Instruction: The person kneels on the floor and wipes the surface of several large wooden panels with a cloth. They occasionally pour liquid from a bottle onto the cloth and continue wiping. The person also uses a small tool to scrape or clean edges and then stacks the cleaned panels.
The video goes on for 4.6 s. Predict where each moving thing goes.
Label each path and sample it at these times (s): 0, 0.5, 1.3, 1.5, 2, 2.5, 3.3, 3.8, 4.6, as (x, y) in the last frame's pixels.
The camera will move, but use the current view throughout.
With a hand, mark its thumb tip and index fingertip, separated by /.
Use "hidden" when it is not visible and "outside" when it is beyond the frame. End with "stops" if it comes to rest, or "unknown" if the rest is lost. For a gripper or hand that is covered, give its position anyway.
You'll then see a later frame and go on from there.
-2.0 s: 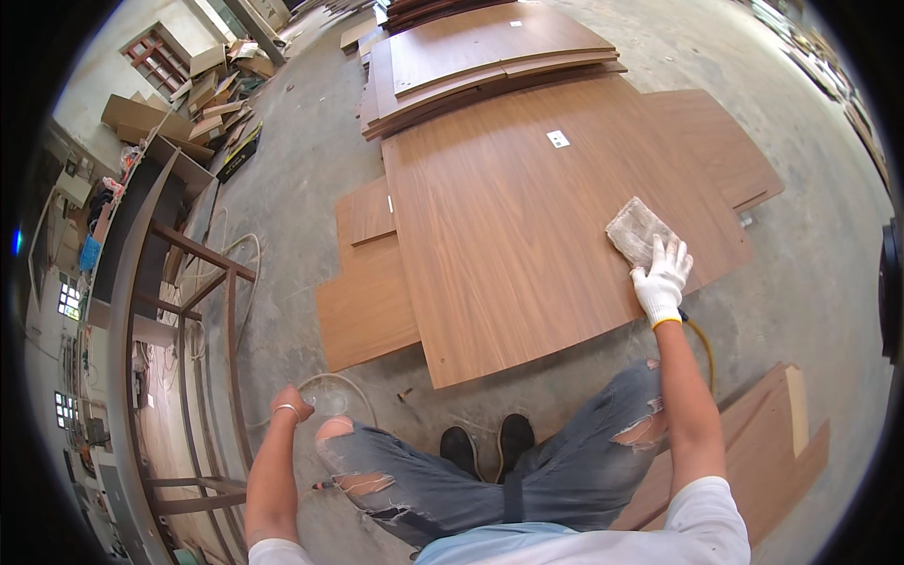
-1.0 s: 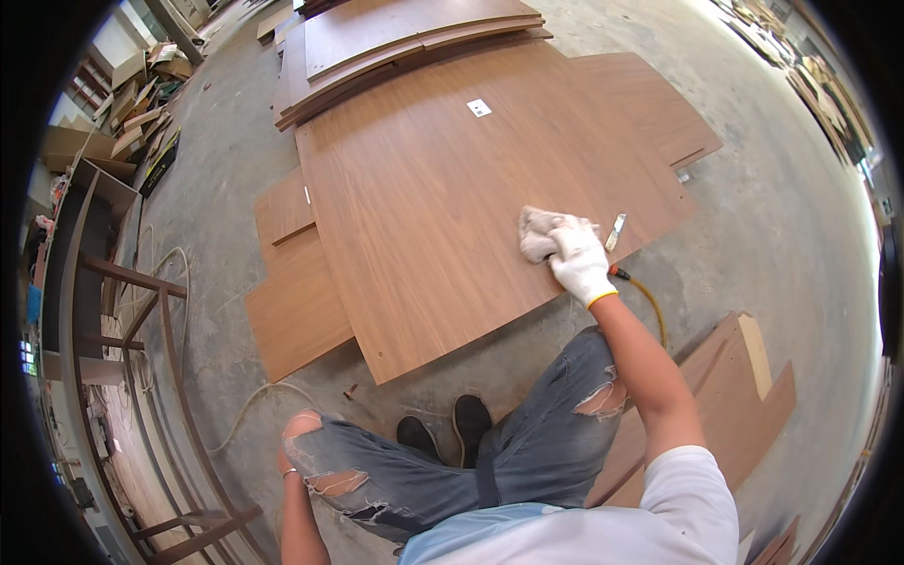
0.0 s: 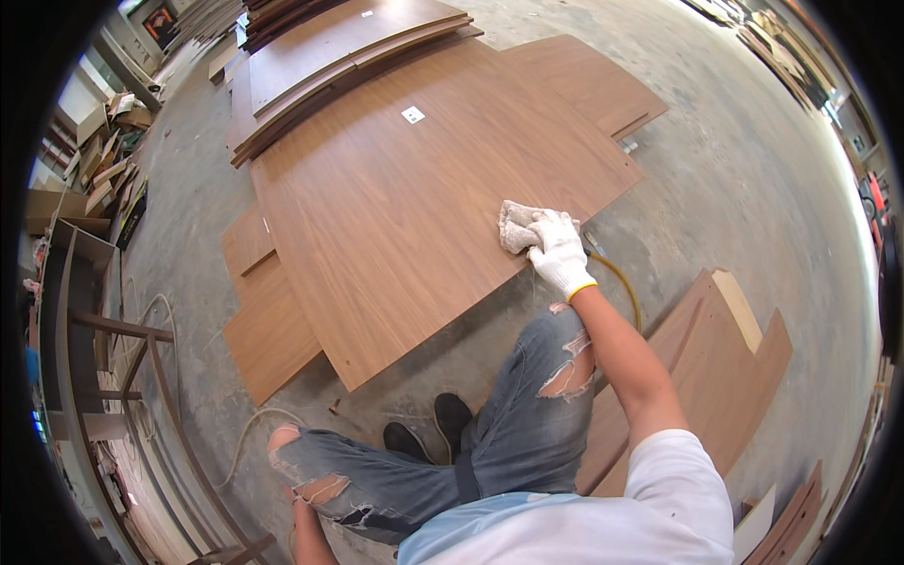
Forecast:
beige folded cloth: (520, 227) (592, 199) (571, 266) (620, 246) (440, 230) stops
small metal scraper blade: (558, 206) (558, 206) (558, 206) (558, 206) (558, 206) hidden hidden (648, 204) (639, 177)
large wooden panel with white sticker: (428, 205) (428, 205) (434, 201) (436, 211) (424, 214) (474, 195) stops
left hand: (303, 470)/(296, 466) (268, 452)/(260, 444) (344, 332)/(339, 337) (354, 345)/(349, 351) (317, 356)/(320, 366) (299, 373)/(286, 374) (471, 333)/(491, 302) (484, 323)/(516, 300) (488, 320)/(517, 302)
right hand: (535, 248)/(531, 229) (592, 223)/(601, 203) (579, 264)/(579, 265) (627, 245)/(623, 240) (563, 234)/(586, 225) (609, 239)/(623, 230) (609, 236)/(611, 234) (655, 225)/(654, 218) (655, 193)/(652, 195)

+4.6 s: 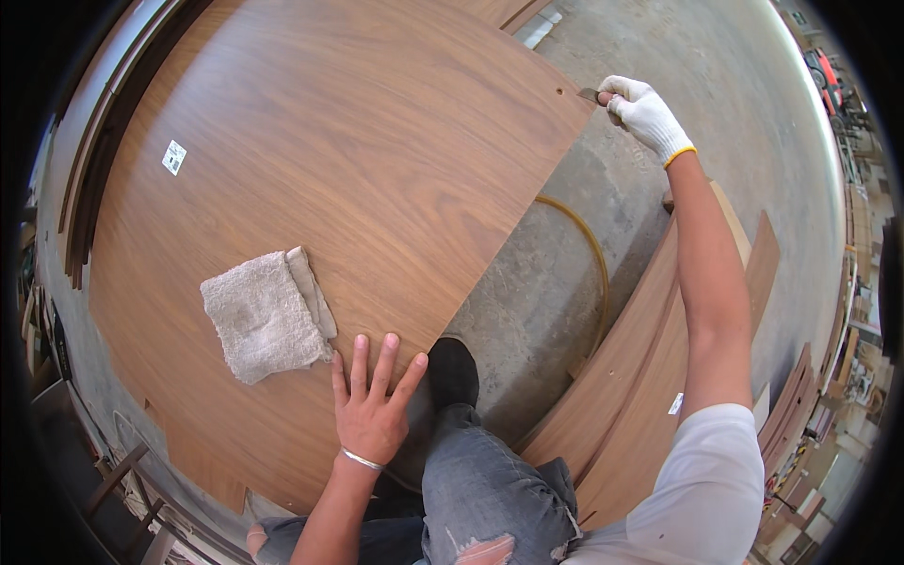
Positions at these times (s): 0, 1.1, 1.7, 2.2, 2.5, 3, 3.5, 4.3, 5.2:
small metal scraper blade: (593, 96) (608, 103) (603, 101) (583, 115) (545, 168) (566, 155) (575, 140) (584, 120) (557, 158)
right hand: (610, 98)/(604, 102) (613, 112)/(609, 113) (610, 108)/(608, 108) (591, 125)/(591, 124) (558, 178)/(557, 176) (575, 166)/(572, 157) (579, 146)/(578, 142) (591, 127)/(588, 126) (566, 165)/(563, 159)

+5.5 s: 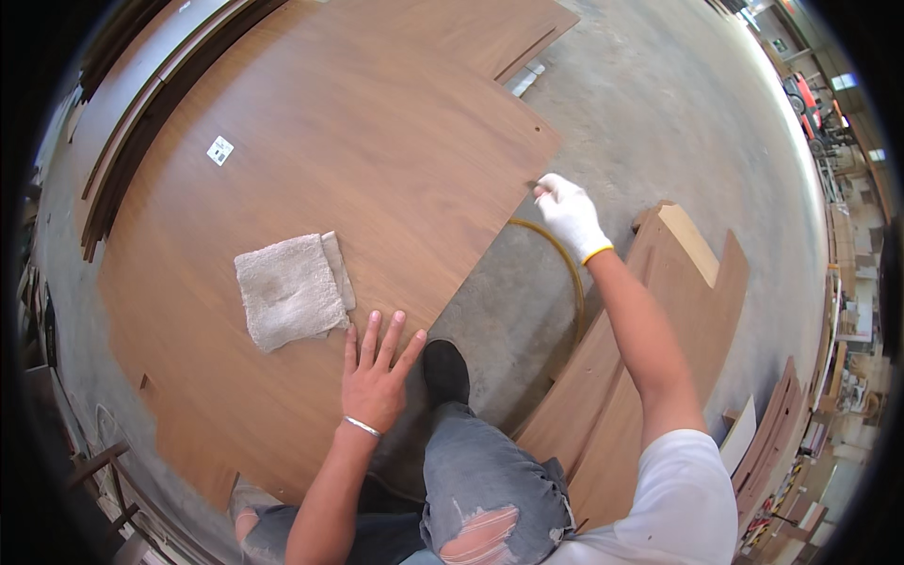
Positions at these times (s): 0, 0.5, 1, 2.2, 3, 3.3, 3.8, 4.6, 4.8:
beige folded cloth: (292, 290) (292, 290) (292, 290) (292, 290) (275, 266) (244, 261) (260, 365) (281, 341) (266, 349)
small metal scraper blade: (534, 185) (477, 248) (460, 267) (502, 308) hidden hidden hidden hidden hidden
clear plastic bottle with green cap: hidden hidden hidden hidden (302, 534) (302, 534) (302, 534) (264, 492) (250, 529)
left hand: (391, 373)/(420, 333) (384, 381)/(409, 339) (357, 429)/(378, 379) (323, 409)/(313, 371) (321, 558)/(319, 551) (356, 515)/(342, 525) (307, 477)/(293, 482) (285, 473)/(285, 479) (264, 500)/(263, 506)
right hand: (538, 191)/(539, 187) (483, 253)/(487, 250) (467, 273)/(474, 272) (502, 313)/(506, 302) (291, 269)/(285, 260) (247, 224)/(228, 221) (260, 360)/(245, 330) (283, 336)/(261, 305) (266, 340)/(246, 313)

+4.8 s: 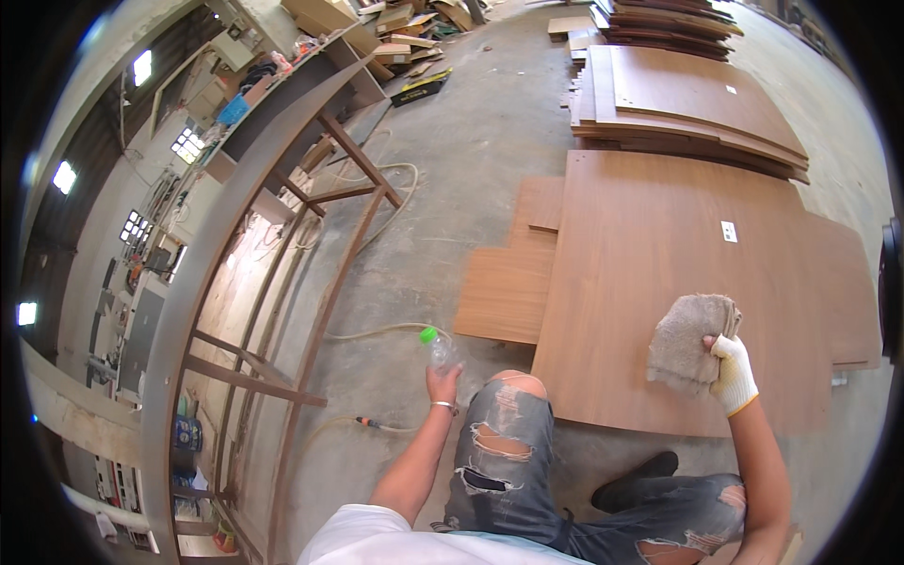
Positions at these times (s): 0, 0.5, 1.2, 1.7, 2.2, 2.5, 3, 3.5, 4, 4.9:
beige folded cloth: (692, 342) (679, 319) (669, 323) (664, 320) (634, 320) (613, 331) (718, 327) (730, 427) (809, 428) (767, 425)
clear plastic bottle with green cap: (442, 356) (562, 293) (602, 309) (581, 299) (545, 314) (510, 319) (425, 404) hidden hidden hidden
left hand: (463, 364)/(448, 363) (544, 300)/(553, 271) (583, 297)/(593, 296) (575, 294)/(584, 291) (538, 321)/(549, 308) (509, 335)/(499, 310) (445, 431)/(439, 429) (425, 456)/(424, 456) (422, 406)/(421, 405) (598, 285)/(610, 263)
right hand: (709, 341)/(704, 318) (708, 307)/(685, 299) (706, 303)/(675, 297) (697, 304)/(666, 299) (668, 300)/(638, 301) (656, 303)/(626, 305) (754, 312)/(734, 303) (711, 455)/(718, 422) (786, 443)/(807, 430) (750, 442)/(770, 422)

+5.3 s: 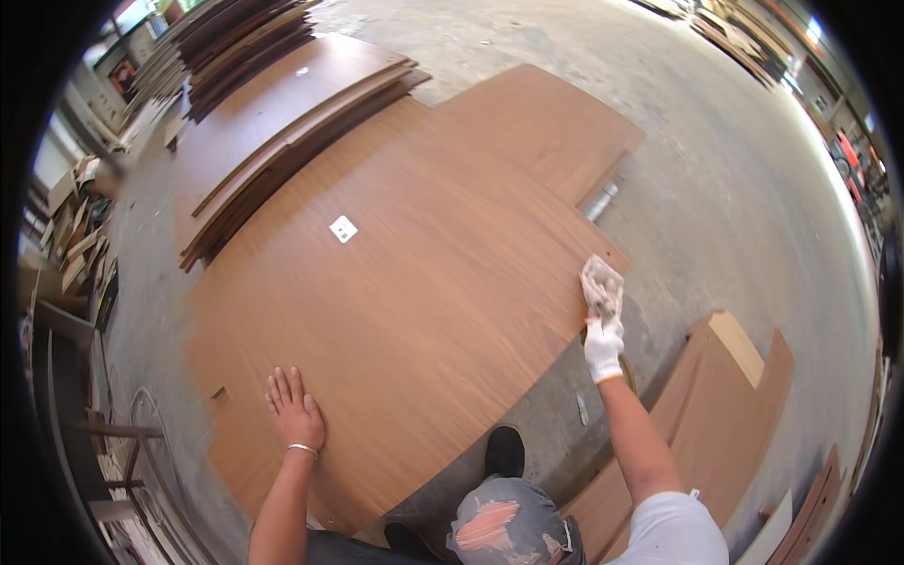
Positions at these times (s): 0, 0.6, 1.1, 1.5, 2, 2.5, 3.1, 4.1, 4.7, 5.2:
beige folded cloth: (602, 287) (627, 251) (604, 286) (570, 331) (613, 272) (622, 267) (603, 292) (618, 282) (607, 283) (614, 278)
right hand: (588, 310)/(605, 283) (622, 262)/(622, 267) (597, 301)/(603, 287) (563, 365)/(573, 332) (605, 295)/(626, 281) (610, 293)/(636, 271) (597, 322)/(608, 293) (615, 308)/(621, 296) (604, 319)/(606, 298) (609, 317)/(615, 289)

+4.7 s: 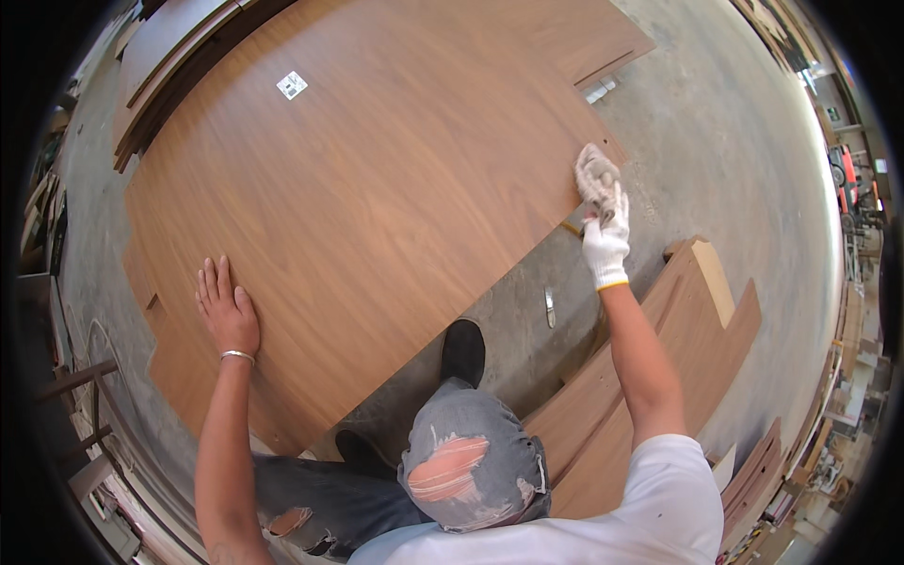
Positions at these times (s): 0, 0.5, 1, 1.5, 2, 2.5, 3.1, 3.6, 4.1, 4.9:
beige folded cloth: (597, 177) (606, 173) (602, 174) (584, 183) (619, 151) (408, 334) (325, 416) (289, 448) (231, 400) (138, 194)
right hand: (589, 214)/(594, 192) (594, 214)/(605, 185) (598, 206)/(606, 186) (577, 219)/(583, 187) (608, 173)/(625, 161) (424, 363)/(401, 349) (356, 442)/(328, 436) (316, 455)/(292, 457) (241, 404)/(226, 410) (137, 210)/(133, 203)

